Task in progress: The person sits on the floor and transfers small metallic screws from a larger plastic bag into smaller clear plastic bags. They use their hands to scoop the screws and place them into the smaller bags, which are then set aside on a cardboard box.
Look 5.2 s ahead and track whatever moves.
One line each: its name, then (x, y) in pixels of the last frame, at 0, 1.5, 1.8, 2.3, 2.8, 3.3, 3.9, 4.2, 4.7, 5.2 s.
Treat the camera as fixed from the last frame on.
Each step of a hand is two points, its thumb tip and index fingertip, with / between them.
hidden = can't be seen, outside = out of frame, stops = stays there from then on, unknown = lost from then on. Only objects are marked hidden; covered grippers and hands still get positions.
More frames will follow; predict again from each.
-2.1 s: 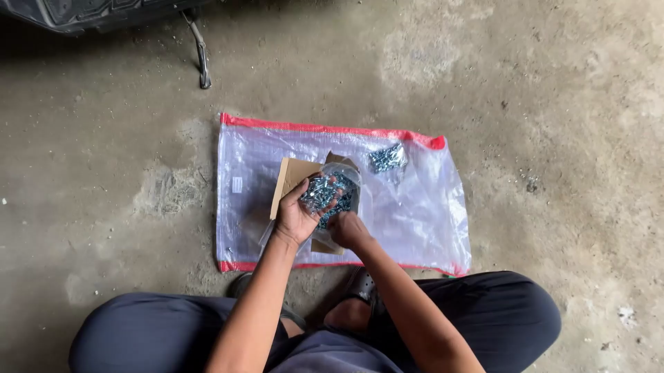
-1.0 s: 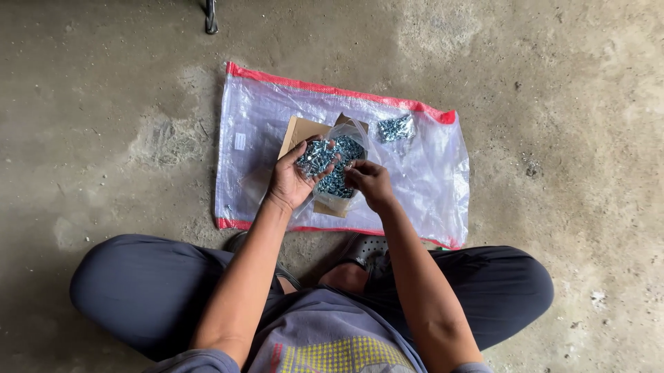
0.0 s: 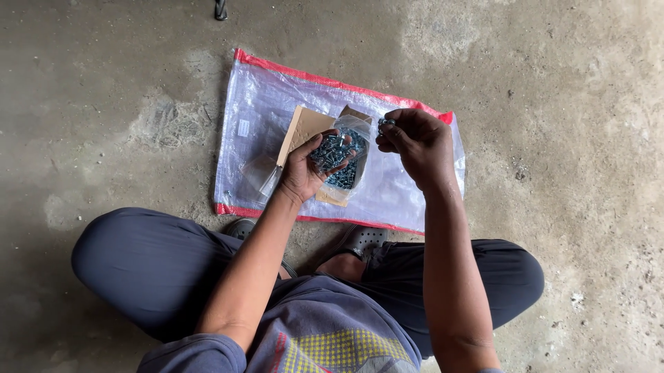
small clear plastic bag of screws: (330, 152) (316, 147) (317, 145) (307, 149) (303, 147) (308, 150) (316, 152) (322, 152) (322, 149) (315, 147)
left hand: (321, 135)/(337, 129) (304, 129)/(320, 124) (306, 125)/(322, 122) (295, 129)/(311, 125) (292, 127)/(307, 123) (297, 128)/(314, 126) (305, 131)/(321, 128) (310, 131)/(327, 128) (310, 131)/(327, 125) (309, 132)/(318, 125)
right hand: (383, 124)/(386, 117) (330, 178)/(340, 174) (339, 182)/(339, 182) (349, 171)/(346, 166) (343, 183)/(343, 179) (341, 170)/(340, 168) (387, 135)/(397, 133) (356, 135)/(356, 116) (330, 162)/(340, 166) (333, 177)/(334, 179)

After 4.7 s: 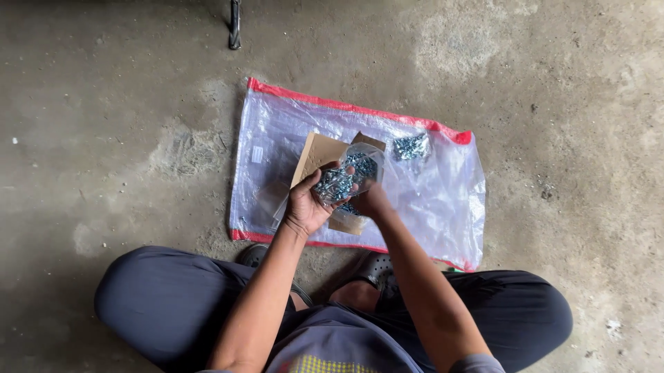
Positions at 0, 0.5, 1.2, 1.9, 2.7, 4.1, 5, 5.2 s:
small clear plastic bag of screws: (334, 185) (327, 182) (333, 187) (338, 191) (388, 217) (369, 222) (385, 236) (381, 236)
left hand: (322, 168)/(339, 160) (321, 168)/(330, 158) (323, 173)/(334, 162) (326, 178)/(340, 165) (392, 200)/(390, 195) (377, 197)/(382, 208) (391, 206)/(396, 217) (383, 206)/(391, 215)
right hand: (344, 188)/(354, 191) (347, 200)/(349, 202) (405, 186)/(404, 189) (399, 184)/(415, 161) (417, 196)/(407, 208) (399, 178)/(385, 194) (459, 206)/(459, 184) (427, 229)/(423, 194)

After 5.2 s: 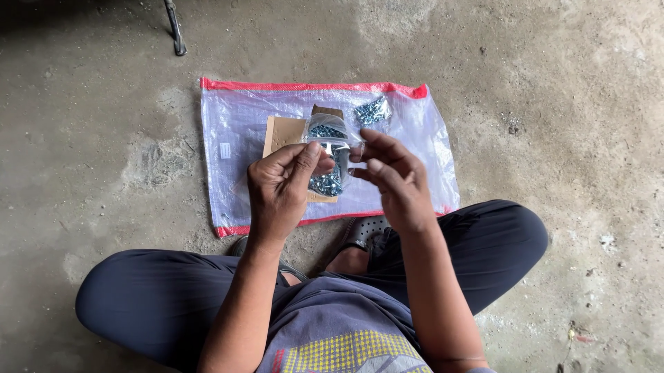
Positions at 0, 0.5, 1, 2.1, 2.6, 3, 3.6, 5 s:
small clear plastic bag of screws: (328, 178) (334, 178) (335, 185) (335, 181) (348, 186) (354, 194) (353, 201) (346, 184)
left hand: (316, 144)/(329, 154) (320, 152)/(331, 158) (325, 156)/(336, 163) (317, 148)/(330, 159) (334, 161)/(328, 147) (358, 169)/(361, 167) (346, 170)/(347, 179) (326, 216)/(290, 96)
right hand: (370, 163)/(364, 135) (373, 149)/(362, 154) (365, 159)/(362, 158) (353, 184)/(357, 153) (360, 169)/(357, 167) (356, 172)/(355, 168) (351, 184)/(349, 181) (380, 163)/(378, 162)

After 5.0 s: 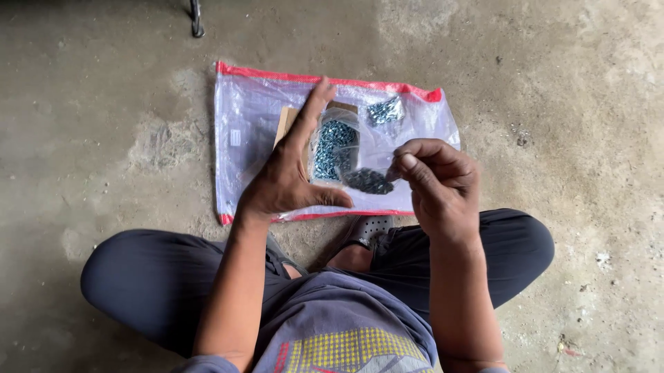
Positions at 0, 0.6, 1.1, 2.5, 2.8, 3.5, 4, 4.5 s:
small clear plastic bag of screws: (367, 177) (355, 200) (346, 203) (348, 199) (343, 198) (341, 195) (359, 177) (376, 172)
thin clear plastic peel-off strip: hidden hidden hidden (219, 160) (121, 146) (53, 160) hidden hidden
left hand: (348, 207)/(321, 83) (356, 179)/(361, 178) (314, 168)/(329, 177) (216, 152)/(217, 147) (109, 144)/(129, 148) (53, 179)/(39, 150) (309, 122)/(312, 118) (372, 139)/(381, 128)
right hand: (404, 159)/(401, 158) (368, 182)/(363, 169) (360, 180)/(358, 178) (365, 176)/(362, 175) (362, 176)/(358, 175) (360, 175)/(358, 173) (380, 153)/(378, 153) (400, 141)/(395, 137)

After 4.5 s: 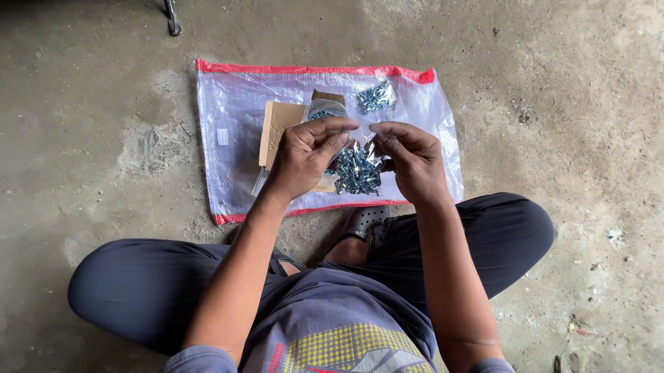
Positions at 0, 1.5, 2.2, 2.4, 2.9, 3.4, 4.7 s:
small clear plastic bag of screws: (357, 169) (372, 160) (365, 167) (364, 168) (366, 170) (362, 169) (361, 167)
left hand: (349, 136)/(357, 123) (297, 156)/(308, 146) (271, 136)/(260, 94) (257, 123)/(243, 94) (248, 106)/(250, 113) (251, 111)/(248, 114) (255, 103)/(262, 117)
right hand: (381, 134)/(376, 130) (400, 137)/(399, 135) (390, 142)/(388, 140) (390, 142)/(388, 141) (392, 145)/(390, 144) (387, 144)/(385, 143) (387, 141)/(384, 141)

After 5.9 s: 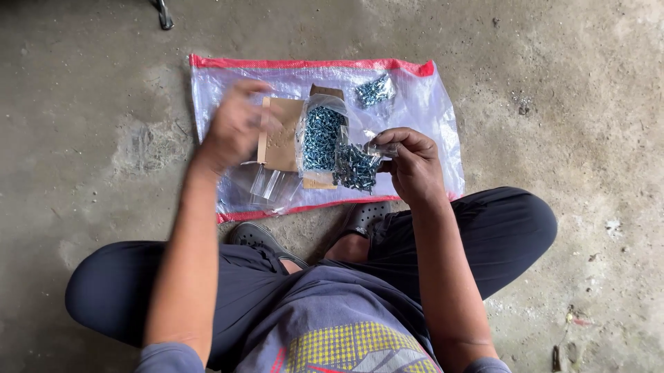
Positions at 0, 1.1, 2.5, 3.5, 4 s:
small clear plastic bag of screws: (357, 166) (350, 174) (350, 172) (329, 177) (330, 176)
left hand: (267, 112)/(256, 99) (329, 140)/(338, 145) (344, 151)/(342, 146) (327, 167)/(321, 172) (325, 159)/(324, 155)
right hand: (382, 140)/(379, 138) (379, 135)/(373, 143) (353, 143)/(379, 107) (350, 165)/(351, 170) (350, 167)/(349, 172)

